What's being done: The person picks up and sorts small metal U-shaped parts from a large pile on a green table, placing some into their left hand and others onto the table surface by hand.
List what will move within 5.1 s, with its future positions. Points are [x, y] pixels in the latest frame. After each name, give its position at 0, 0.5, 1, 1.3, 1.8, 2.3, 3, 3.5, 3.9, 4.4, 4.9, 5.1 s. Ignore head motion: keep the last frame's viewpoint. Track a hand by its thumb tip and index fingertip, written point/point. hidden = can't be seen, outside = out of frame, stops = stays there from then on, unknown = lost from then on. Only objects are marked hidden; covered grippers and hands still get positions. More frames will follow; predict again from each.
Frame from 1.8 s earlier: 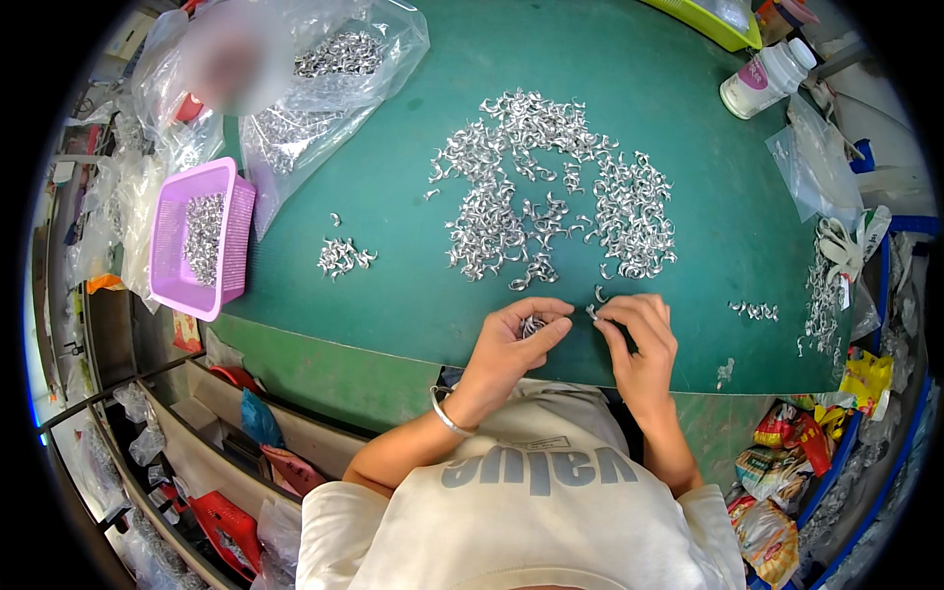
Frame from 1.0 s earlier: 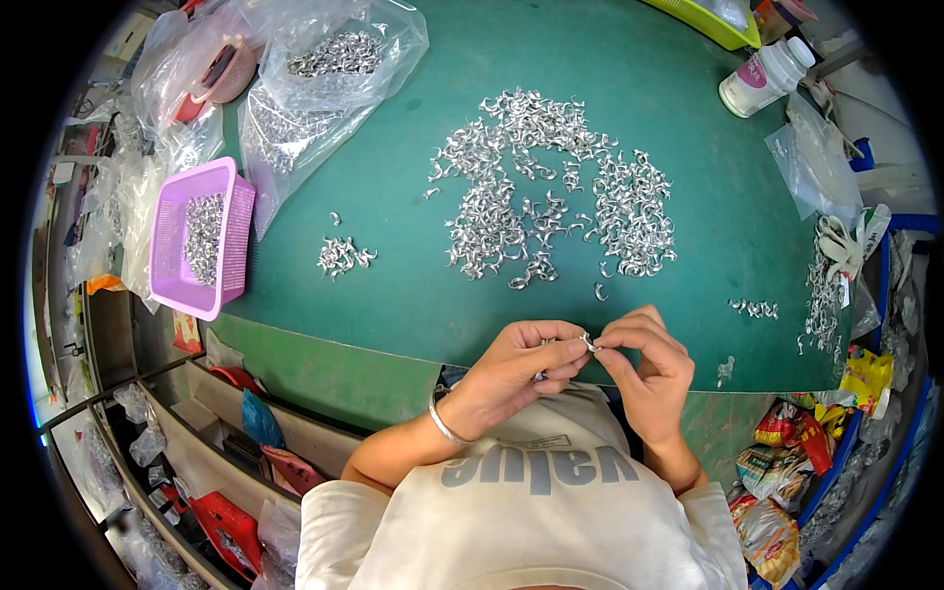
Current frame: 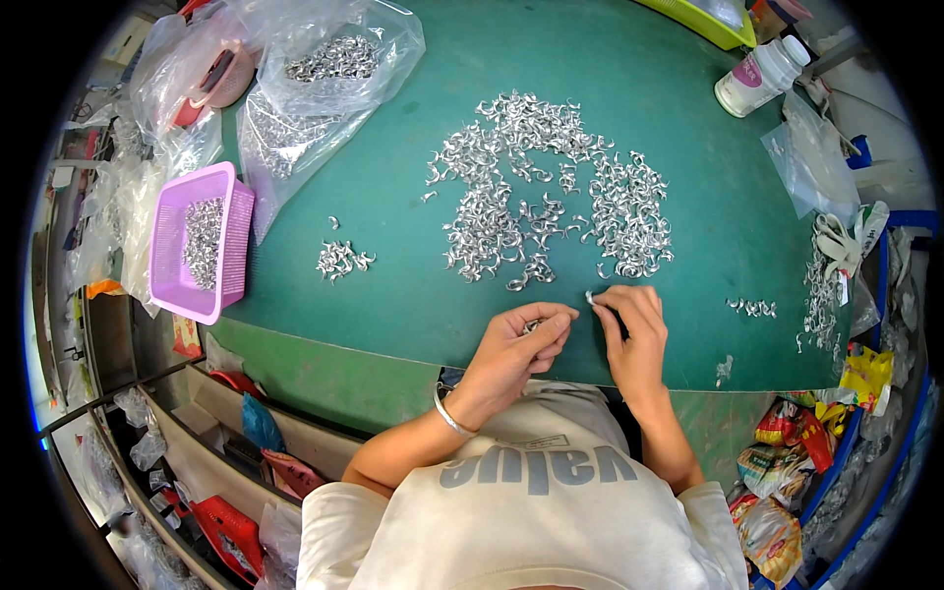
handful of small metal parts: [531, 326] [536, 334] [541, 335] [545, 340] [542, 328] [545, 336] [535, 332] [337, 283] [352, 299] [463, 328] [510, 339] [535, 323]
small U-shaped metal part: [590, 296] [582, 336] [581, 338] hidden hidden hidden hidden hidden hidden hidden hidden hidden
small U-shaped metal part: [600, 270] [600, 270] [600, 270] [600, 271] [591, 324] [592, 339] [572, 325] hidden hidden hidden hidden hidden
small U-shaped metal part: hidden hidden hidden hidden hidden hidden hidden hidden hidden [633, 248] [619, 274] [583, 318]
left hand: [563, 319]/[574, 317] [568, 334]/[575, 323] [566, 337]/[577, 332] [552, 307]/[563, 317] [573, 326]/[579, 318] [574, 332]/[591, 333] [559, 320]/[577, 323] [354, 256]/[352, 252] [337, 254]/[351, 240] [457, 278]/[471, 283] [527, 303]/[543, 291] [573, 323]/[574, 306]
right hand: [599, 309]/[601, 300] [587, 341]/[596, 327] [592, 346]/[596, 331] [607, 284]/[613, 269] [596, 332]/[598, 319] [594, 346]/[599, 332] [576, 339]/[581, 328] [624, 297]/[649, 258] [549, 336]/[547, 299] [638, 258]/[641, 246] [623, 283]/[622, 277] [593, 324]/[592, 313]

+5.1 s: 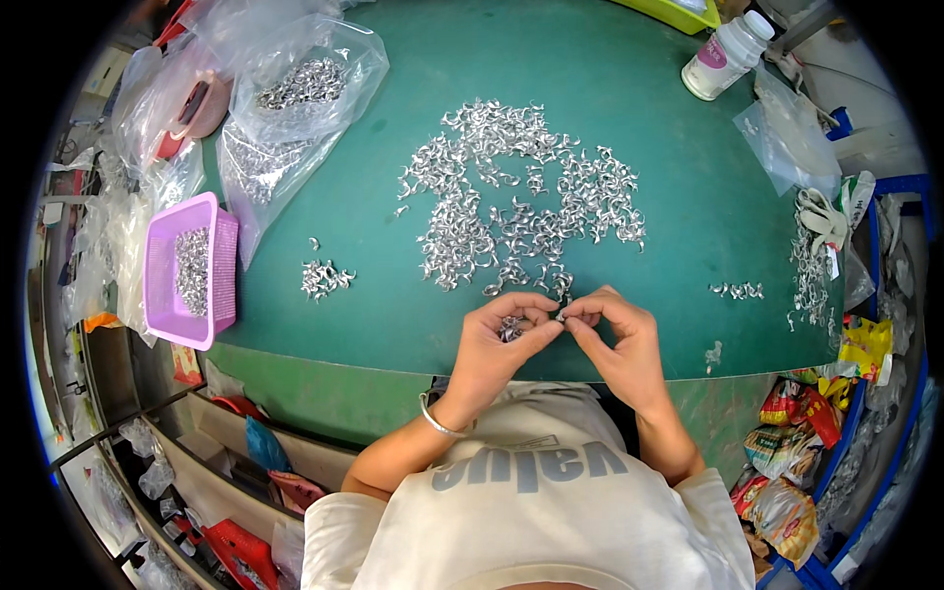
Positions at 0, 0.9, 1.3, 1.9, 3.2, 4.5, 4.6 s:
handful of small metal parts: [513, 326] [521, 355] [512, 342] [503, 328] [517, 332] stops
small U-shaped metal part: hidden hidden [566, 265] [552, 309] hidden hidden hidden
left hand: [551, 322]/[551, 306] [531, 328]/[540, 342] [530, 311]/[543, 316] [546, 319]/[544, 310] [556, 324]/[557, 318] [547, 317]/[553, 309] [548, 321]/[551, 314]
right hand: [572, 322]/[569, 311] [577, 279]/[582, 270] [573, 274]/[574, 262] [560, 319]/[558, 304] [570, 325]/[571, 316] stops

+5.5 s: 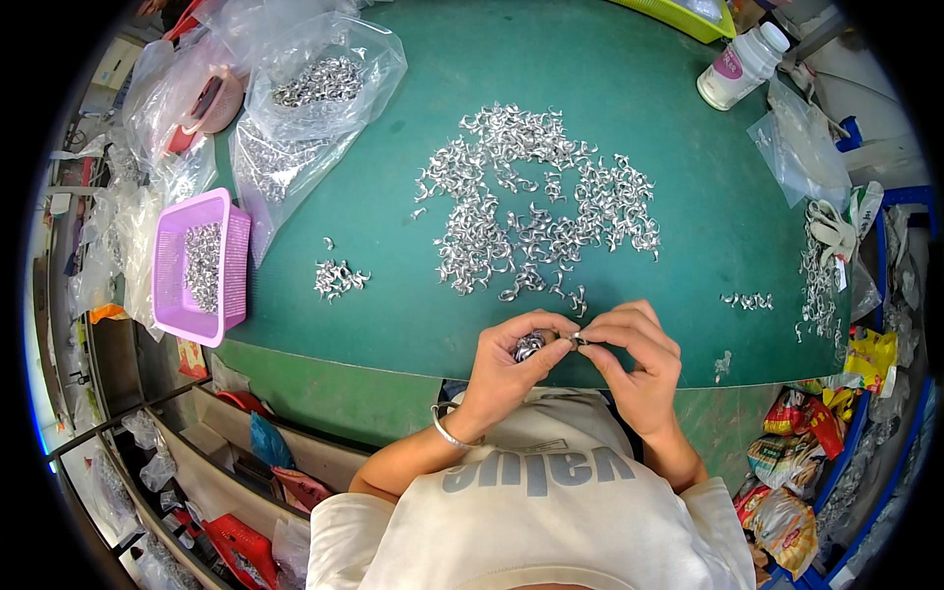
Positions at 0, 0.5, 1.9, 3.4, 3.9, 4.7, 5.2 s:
handful of small metal parts: [529, 345] [410, 316] [521, 349] [505, 373] [503, 388] [501, 400] [499, 394]
small U-shaped metal part: [575, 339] [442, 287] hidden hidden hidden hidden hidden
small U-shaped metal part: hidden hidden hidden [563, 360] [564, 377] [557, 389] [557, 381]
small U-shaped metal part: hidden hidden hidden [591, 331] [594, 374] [583, 389] [576, 369]
left hand: [567, 343]/[572, 331] [433, 294]/[437, 282] [554, 340]/[569, 336] [544, 364]/[551, 359] [548, 383]/[552, 374] [551, 394]/[555, 380] [547, 387]/[549, 376]
right hand: [585, 348]/[589, 333] [602, 294]/[602, 276] [575, 355]/[578, 340] [584, 344]/[598, 321] [575, 382]/[606, 361] [574, 394]/[594, 384] [587, 374]/[577, 359]

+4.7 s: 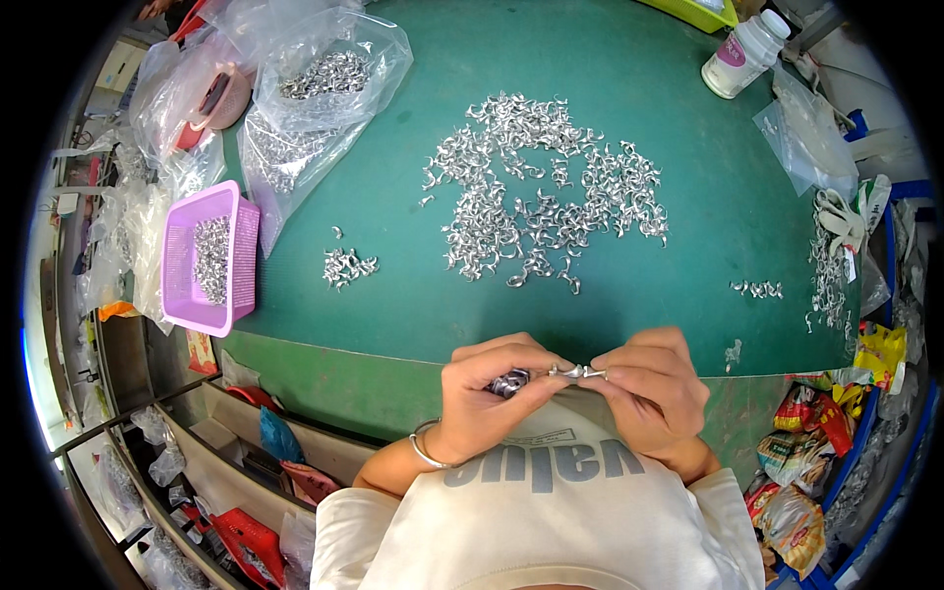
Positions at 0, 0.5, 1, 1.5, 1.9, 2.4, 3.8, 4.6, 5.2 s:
handful of small metal parts: [509, 383] [507, 378] [507, 375] [350, 295] [517, 333] [521, 347] [510, 322] [481, 315] [484, 312]
small U-shaped metal part: [592, 372] [585, 352] [584, 351] [592, 303] [556, 326] hidden hidden hidden hidden
small U-shaped metal part: hidden hidden hidden hidden hidden hidden [567, 293] [525, 290] hidden
left hand: [559, 377]/[563, 363] [555, 370]/[557, 359] [555, 367]/[556, 356] [367, 263]/[365, 252] [543, 319]/[549, 329] [536, 307]/[548, 321] [541, 309]/[543, 306] [513, 295]/[525, 291] [516, 298]/[516, 279]
right hand: [582, 378]/[603, 366] [595, 357]/[585, 342] [594, 353]/[581, 340] [591, 311]/[590, 292] [566, 331]/[563, 314] [591, 287]/[590, 280] [579, 292]/[582, 283] [580, 302]/[584, 289] [572, 301]/[564, 291]

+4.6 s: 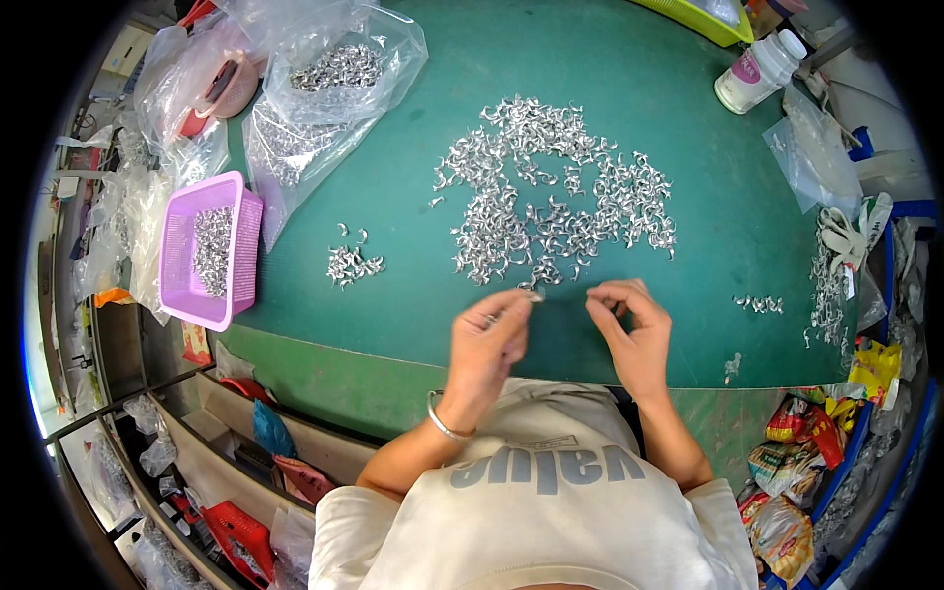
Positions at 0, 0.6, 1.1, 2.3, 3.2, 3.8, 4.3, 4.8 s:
handful of small metal parts: [488, 320] [492, 317] [518, 331] [515, 353] [521, 341] [521, 373] [528, 350] [528, 348]
small U-shaped metal part: hidden [570, 308] [566, 324] [571, 329] hidden hidden hidden hidden
left hand: [522, 302]/[534, 298] [524, 305]/[524, 285] [557, 326]/[558, 331] [558, 347]/[556, 336] [563, 336]/[563, 330] [557, 331]/[573, 340] [532, 300]/[547, 337] [537, 297]/[559, 319]
right hand: [588, 311]/[592, 298] [579, 309]/[571, 299] [578, 321]/[561, 324] [585, 266]/[586, 259] [583, 341]/[589, 318] [589, 338]/[591, 318] [582, 290]/[594, 235] [627, 235]/[628, 218]

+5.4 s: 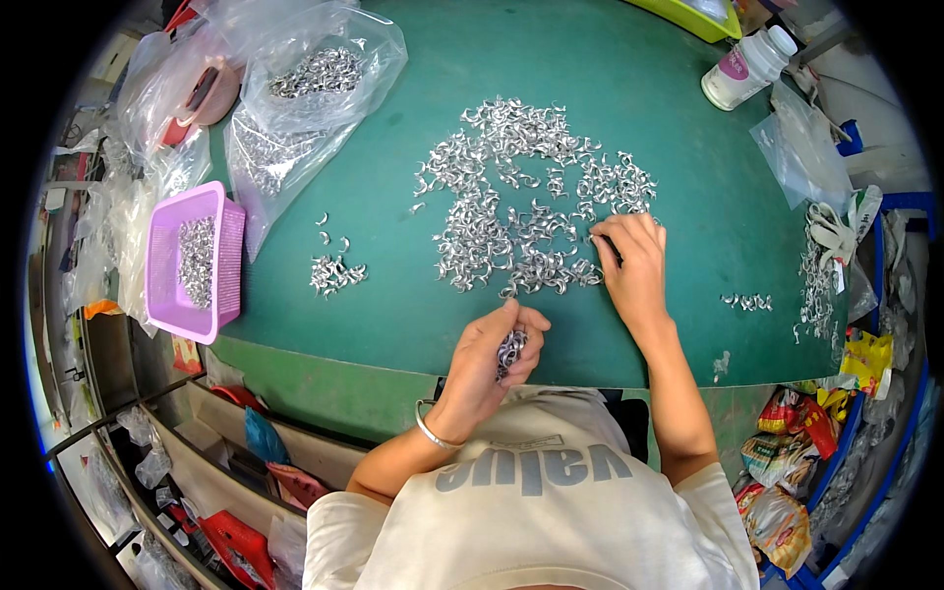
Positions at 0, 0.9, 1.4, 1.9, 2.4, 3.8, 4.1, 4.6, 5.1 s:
handful of small metal parts: [510, 351] [513, 344] [514, 356] [510, 367] [511, 375] [346, 298] [355, 302] [526, 323] [530, 341]
small U-shaped metal part: [593, 235] [572, 326] [575, 337] [571, 343] [570, 346] [370, 263] hidden hidden hidden
small U-shaped metal part: hidden [609, 264] [609, 264] [609, 264] [609, 264] [609, 264] [620, 263] [611, 289] [591, 333]
left hand: [515, 304]/[540, 324] [550, 332]/[552, 328] [559, 352]/[559, 340] [562, 359]/[562, 347] [563, 367]/[566, 354] [367, 271]/[367, 269] [377, 274]/[373, 268] [568, 321]/[568, 304] [577, 343]/[576, 328]
right hand: [600, 238]/[601, 230] [576, 337]/[568, 317] [584, 339]/[573, 332] [579, 345]/[567, 344] [577, 351]/[562, 355] [631, 271]/[632, 249] [623, 276]/[624, 254] [614, 299]/[615, 284] [592, 339]/[600, 314]

